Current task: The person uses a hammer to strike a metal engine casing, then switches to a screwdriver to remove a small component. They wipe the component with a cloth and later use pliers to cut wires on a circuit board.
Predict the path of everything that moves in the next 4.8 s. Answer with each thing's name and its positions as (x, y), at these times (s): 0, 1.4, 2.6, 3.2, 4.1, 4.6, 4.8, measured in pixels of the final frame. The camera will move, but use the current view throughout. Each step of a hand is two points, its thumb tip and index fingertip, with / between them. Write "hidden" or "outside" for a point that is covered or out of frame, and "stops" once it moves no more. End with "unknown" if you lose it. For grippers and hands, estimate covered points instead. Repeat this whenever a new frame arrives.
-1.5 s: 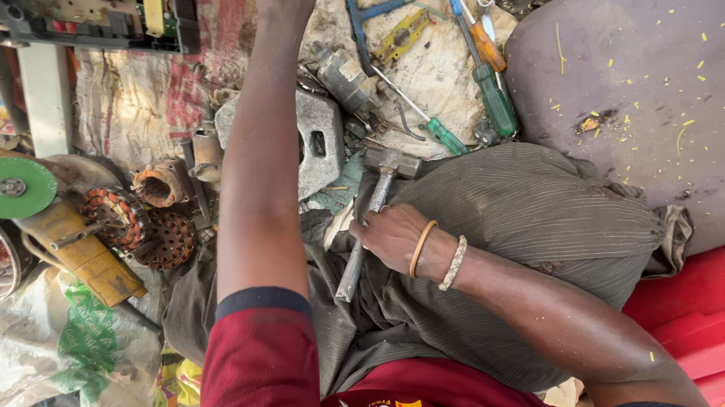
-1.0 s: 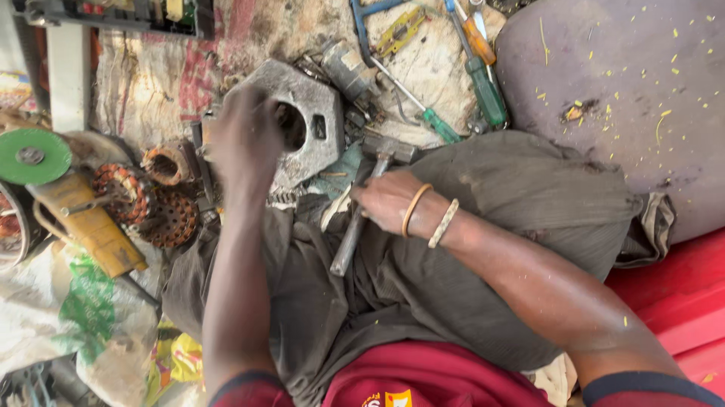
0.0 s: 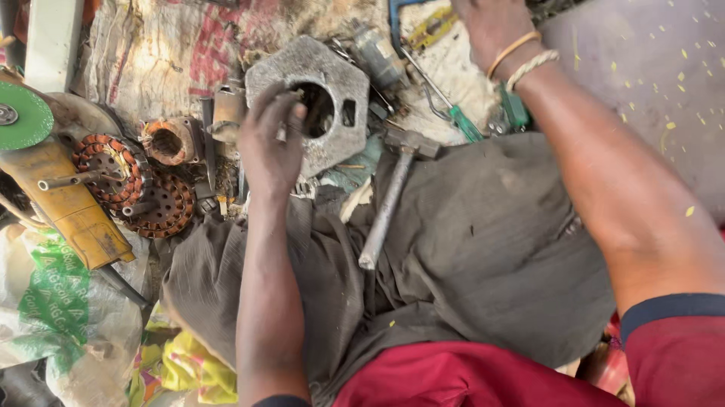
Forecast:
orange-handled screwdriver: hidden (511, 28) (391, 99) (390, 106) (433, 75) (367, 115) (364, 111)
yellow plate component with round hole: (283, 127) (299, 135) (350, 112) (347, 126) (358, 140) (360, 124) (355, 118)
left hand: (296, 93)/(292, 83) (265, 98)/(305, 113) (332, 106)/(343, 87) (320, 105)/(344, 93) (335, 123)/(354, 105) (337, 114)/(346, 87) (330, 113)/(352, 102)
right hand: (474, 27)/(457, 1) (509, 47)/(523, 45) (360, 115)/(367, 107) (366, 125)/(372, 121) (418, 71)/(414, 73) (357, 132)/(374, 135) (357, 137)/(374, 142)

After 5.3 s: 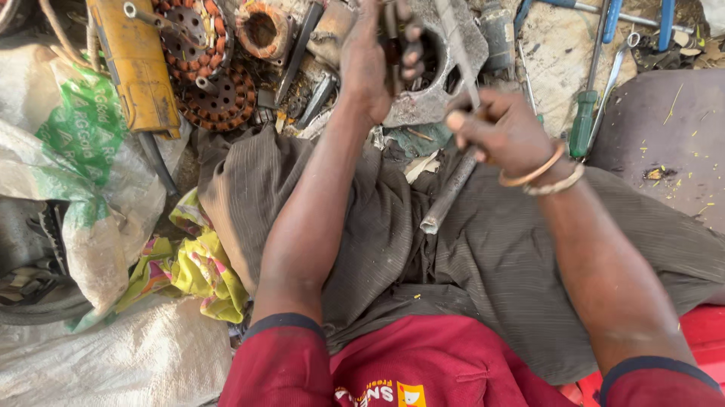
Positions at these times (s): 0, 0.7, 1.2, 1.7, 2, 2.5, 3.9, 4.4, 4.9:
orange-handled screwdriver: (471, 88) (348, 88) (439, 51) (432, 39) (409, 69) (367, 143) (451, 137) (530, 129) (522, 106)
yellow plate component with round hole: (392, 47) (368, 40) (400, 31) (400, 13) (384, 11) (365, 23) hidden (457, 79) (460, 70)
left hand: outside/(401, 15) outside outside/(414, 2) (368, 1)/outside outside outside (402, 6)/(428, 7) (458, 50)/(472, 64) (468, 66)/(480, 66)
right hand: (449, 120)/(449, 121) (332, 95)/(314, 94) (388, 43)/(408, 35) (400, 48)/(408, 49) (358, 76)/(367, 70) (368, 171)/(368, 136) (449, 153)/(454, 128) (486, 127)/(508, 113) (497, 95)/(501, 77)

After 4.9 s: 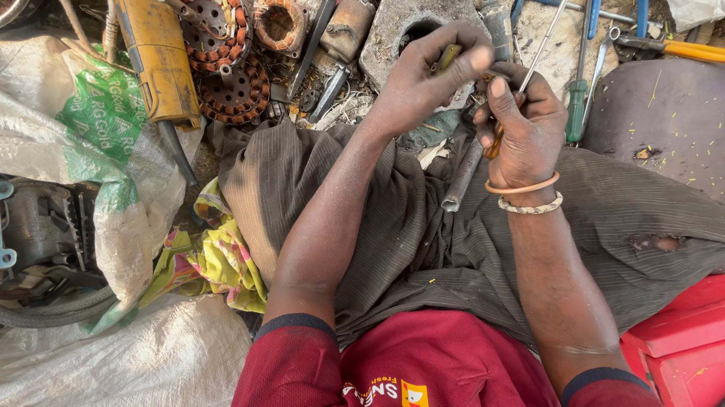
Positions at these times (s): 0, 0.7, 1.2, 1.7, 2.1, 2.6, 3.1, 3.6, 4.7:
orange-handled screwdriver: (520, 93) (530, 93) (526, 89) (461, 77) (471, 164) (484, 110) (555, 79) (452, 152) (495, 149)
yellow plate component with round hole: (462, 62) (476, 79) (416, 49) (404, 53) (375, 36) (435, 59) (448, 84) (411, 48) (421, 61)
left hand: (474, 56)/(479, 59) (483, 72)/(501, 69) (412, 9)/(429, 22) (375, 1)/(406, 6) (345, 1)/(388, 2) (392, 17)/(440, 33) (453, 37)/(484, 30) (389, 5)/(424, 10) (419, 21)/(450, 27)
right hand: (498, 83)/(498, 69) (482, 97)/(500, 80) (509, 49)/(510, 55) (432, 85)/(443, 54) (457, 179)/(466, 152) (469, 121)/(480, 110) (511, 88)/(532, 65) (448, 165)/(454, 137) (516, 150)/(492, 121)

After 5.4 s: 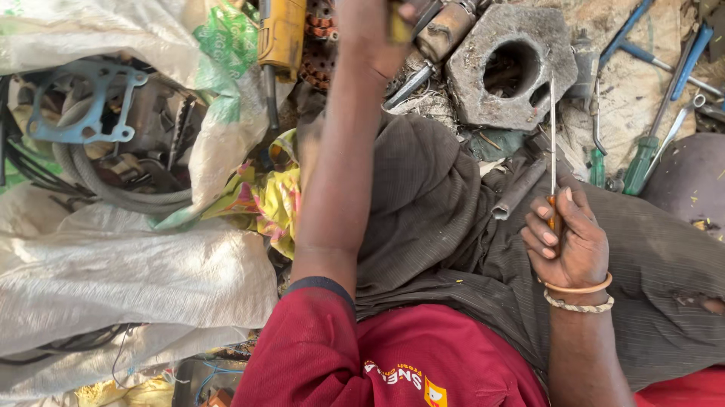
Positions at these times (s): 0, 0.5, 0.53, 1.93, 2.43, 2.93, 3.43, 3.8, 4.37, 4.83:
orange-handled screwdriver: (553, 187) (533, 200) (533, 203) (591, 196) (598, 198) stops
yellow plate component with round hole: (395, 67) (282, 69) (290, 75) (164, 149) (119, 198) stops
yellow-green cloth with pink pattern: (267, 199) (267, 199) (267, 199) (267, 199) (257, 191) (566, 215) (407, 306) (393, 291) (474, 182) (480, 185)
right hand: (566, 191)/(557, 174) (549, 203)/(537, 174) (549, 206)/(537, 176) (599, 201)/(592, 176) (623, 148)/(661, 125) (594, 238)/(558, 177) (437, 286)/(434, 269) (442, 332)/(455, 314) (503, 259)/(515, 238) (516, 184)/(530, 143)

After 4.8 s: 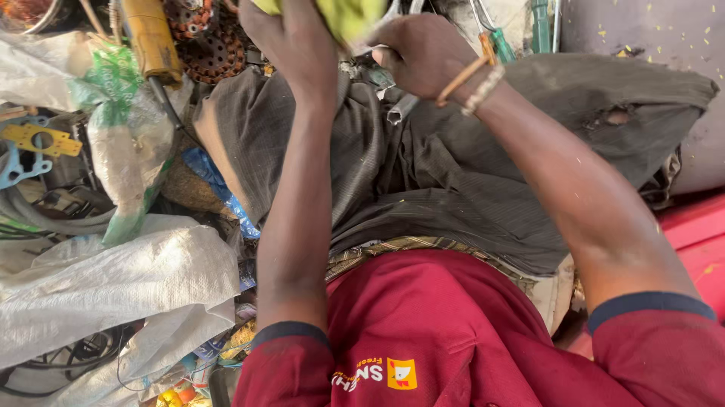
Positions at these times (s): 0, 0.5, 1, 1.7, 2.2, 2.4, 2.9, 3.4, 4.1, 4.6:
yellow-green cloth with pink pattern: (353, 66) (353, 61) (299, 12) (326, 80) (180, 195) (149, 241) (175, 233) (161, 215) (197, 221) (215, 192)
right hand: (381, 49)/(380, 9) (373, 68)/(368, 26) (398, 23)/(390, 14) (375, 104)/(357, 70) (389, 190)/(378, 168) (397, 194)/(393, 170) (400, 222)/(397, 202) (402, 233)/(404, 209) (442, 72)/(442, 61) (420, 29)/(422, 28)

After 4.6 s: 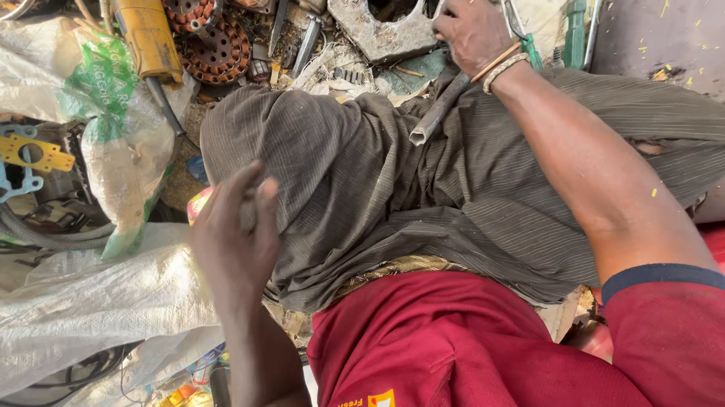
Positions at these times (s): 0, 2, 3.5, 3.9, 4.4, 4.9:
left hand: (270, 184)/(253, 169) outside outside outside outside outside
right hand: (438, 27)/(440, 25) (398, 62)/(406, 58) outside outside (364, 60)/(373, 50) (386, 62)/(400, 22)

